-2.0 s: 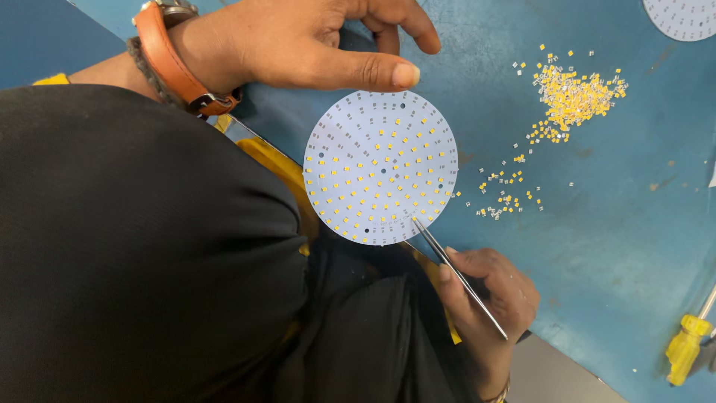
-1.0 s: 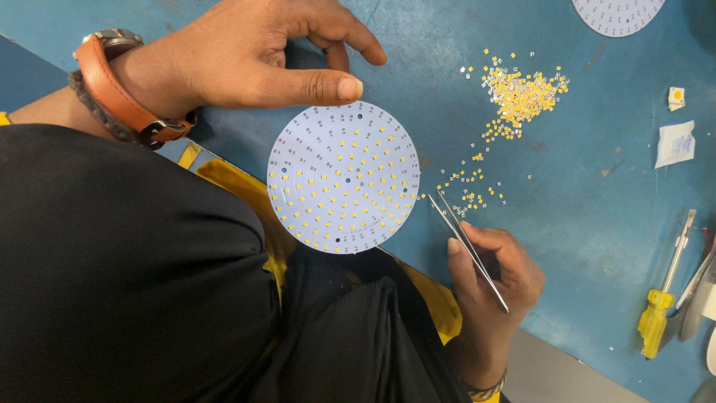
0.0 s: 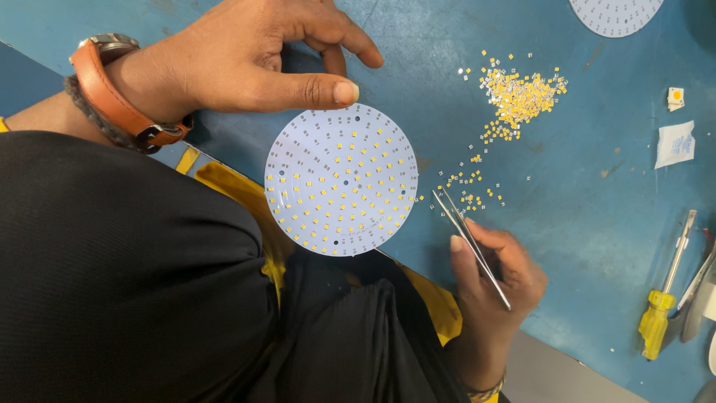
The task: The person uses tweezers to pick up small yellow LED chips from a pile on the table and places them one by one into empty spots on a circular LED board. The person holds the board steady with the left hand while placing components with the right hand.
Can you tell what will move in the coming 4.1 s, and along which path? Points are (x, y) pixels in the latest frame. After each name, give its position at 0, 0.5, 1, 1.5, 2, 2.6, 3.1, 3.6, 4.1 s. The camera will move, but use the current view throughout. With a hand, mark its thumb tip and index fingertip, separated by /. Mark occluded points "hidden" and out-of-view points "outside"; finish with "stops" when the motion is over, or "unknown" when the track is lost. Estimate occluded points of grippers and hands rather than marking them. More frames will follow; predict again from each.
metal tweezers: (473, 249) (480, 248) (429, 292) (416, 277) (472, 258) (474, 253) (469, 255) (469, 253) (421, 291)
right hand: (459, 235)/(473, 224) (465, 235)/(479, 226) (410, 277)/(425, 271) (398, 261)/(411, 255) (455, 243)/(467, 232) (458, 238)/(473, 228) (454, 241)/(469, 231) (455, 240)/(469, 229) (407, 277)/(422, 279)

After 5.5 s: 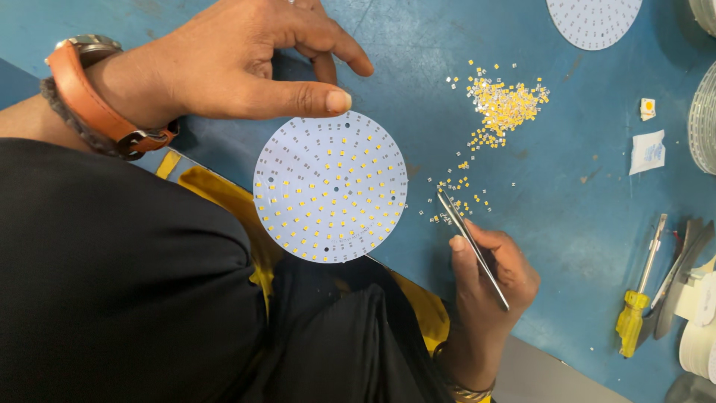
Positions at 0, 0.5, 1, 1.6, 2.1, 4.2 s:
metal tweezers: (473, 249) (405, 293) (415, 288) (452, 259) (450, 255) (394, 299)
left hand: (341, 116)/(359, 70) (340, 101)/(353, 59) (338, 101)/(351, 58) (340, 113)/(355, 70) (338, 111)/(353, 69) (331, 107)/(339, 69)
right hand: (458, 235)/(469, 224) (388, 276)/(402, 273) (398, 273)/(409, 264) (437, 243)/(448, 233) (434, 241)/(448, 230) (378, 280)/(395, 279)

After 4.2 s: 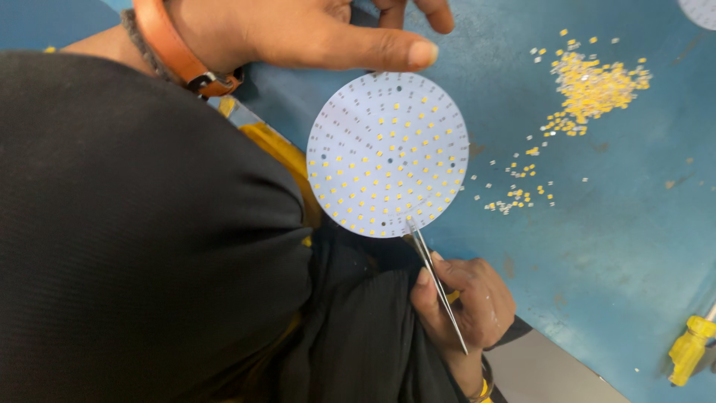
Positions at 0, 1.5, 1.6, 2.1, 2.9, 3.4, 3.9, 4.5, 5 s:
metal tweezers: (439, 287) (474, 281) (473, 280) (538, 249) (527, 239) (521, 248) (515, 246) (451, 290) (444, 289)
left hand: (421, 66)/(428, 26) (436, 64)/(442, 24) (437, 62)/(443, 23) (411, 69)/(436, 21) (417, 74)/(436, 28) (408, 75)/(428, 23) (408, 67)/(431, 20) (422, 60)/(429, 22) unknown
right hand: (424, 264)/(442, 266) (452, 262)/(474, 268) (453, 262)/(474, 267) (528, 232)/(540, 225) (511, 226)/(528, 215) (502, 233)/(520, 223) (497, 231)/(517, 219) (439, 269)/(457, 269) (430, 269)/(448, 270)

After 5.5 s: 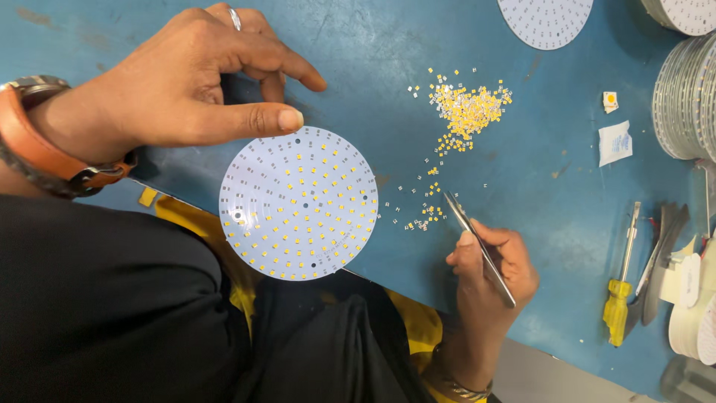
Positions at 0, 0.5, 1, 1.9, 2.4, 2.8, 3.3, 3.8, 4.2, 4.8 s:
metal tweezers: (480, 249) (464, 252) (459, 256) (371, 311) (414, 305) (442, 284) (435, 296) (370, 311) (462, 269) (445, 267)
left hand: (296, 130)/(311, 91) (294, 133)/(306, 91) (293, 133)/(302, 88) (293, 120)/(299, 82) (287, 121)/(303, 87) (289, 124)/(305, 88) (291, 120)/(304, 86) (282, 120)/(291, 85) (292, 119)/(307, 82) (288, 122)/(302, 87)
right hand: (466, 232)/(471, 228) (447, 240)/(456, 231) (443, 244)/(453, 232) (356, 293)/(372, 291) (400, 292)/(414, 287) (431, 265)/(441, 259) (422, 277)/(433, 271) (357, 294)/(370, 292) (450, 251)/(457, 250) (434, 249)/(445, 245)

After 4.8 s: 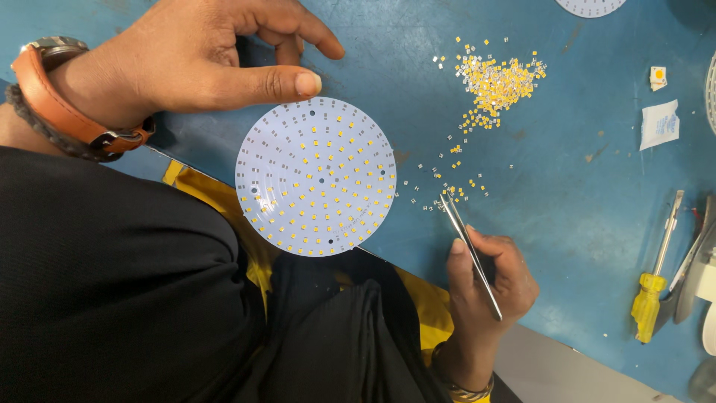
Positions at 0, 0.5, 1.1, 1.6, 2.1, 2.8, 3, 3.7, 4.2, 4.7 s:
metal tweezers: (472, 256) (468, 254) (545, 254) (399, 296) (383, 290) (529, 253) (527, 251) (396, 305) (410, 304) (513, 280)
round white LED board with yellow chips: (317, 177) (316, 178) (316, 173) (325, 170) (327, 171) (340, 171) (340, 171) (328, 172) (327, 173) (353, 184)
left hand: (315, 92)/(331, 56) (316, 93)/(330, 57) (315, 84)/(332, 39) (312, 83)/(313, 53) (314, 84)/(325, 39) (312, 90)/(329, 49) (312, 93)/(329, 50) (300, 82)/(304, 55) (292, 89)/(315, 48) (283, 40)/(293, 6)
right hand: (461, 237)/(473, 234) (455, 237)/(469, 229) (565, 270)/(543, 271) (386, 279)/(399, 280) (370, 273)/(385, 277) (519, 234)/(527, 231) (516, 233)/(524, 230) (382, 284)/(396, 286) (397, 291)/(412, 285) (531, 306)/(512, 306)

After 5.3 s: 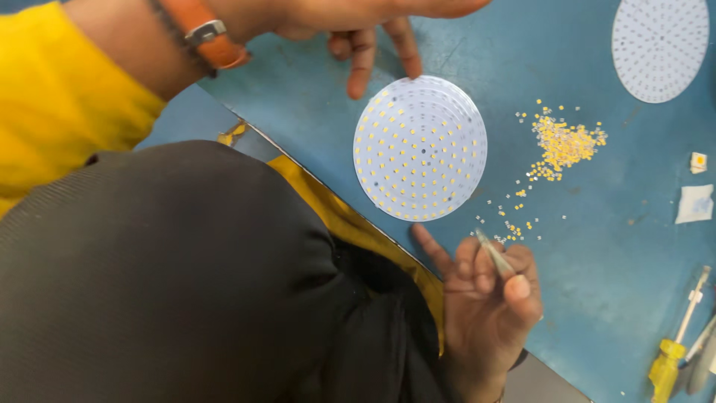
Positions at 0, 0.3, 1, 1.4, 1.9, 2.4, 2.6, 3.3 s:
metal tweezers: (494, 255) (489, 322) (616, 169) (576, 287) (526, 273) (511, 272) (517, 276) (532, 273)
round white LED board with yellow chips: (421, 149) (404, 144) (418, 164) (406, 174) (398, 196) (381, 212) (382, 214) (401, 199)
pile of small yellow LED chips: (565, 143) (565, 143) (559, 149) (533, 137) stops
left hand: (466, 18)/(402, 62) (403, 27)/(427, 48) (444, 11)/(460, 25) (454, 52)/(462, 58) (483, 66)/(469, 83) (497, 85)/(473, 97) (493, 87)/(466, 99) (463, 72)/(457, 73)
right hand: (519, 290)/(500, 282) (498, 329)/(480, 320) (619, 161)/(607, 160) (577, 284)/(567, 274) (511, 257)/(522, 249) (495, 259)/(509, 249) (501, 258)/(515, 249) (511, 256)/(521, 253)

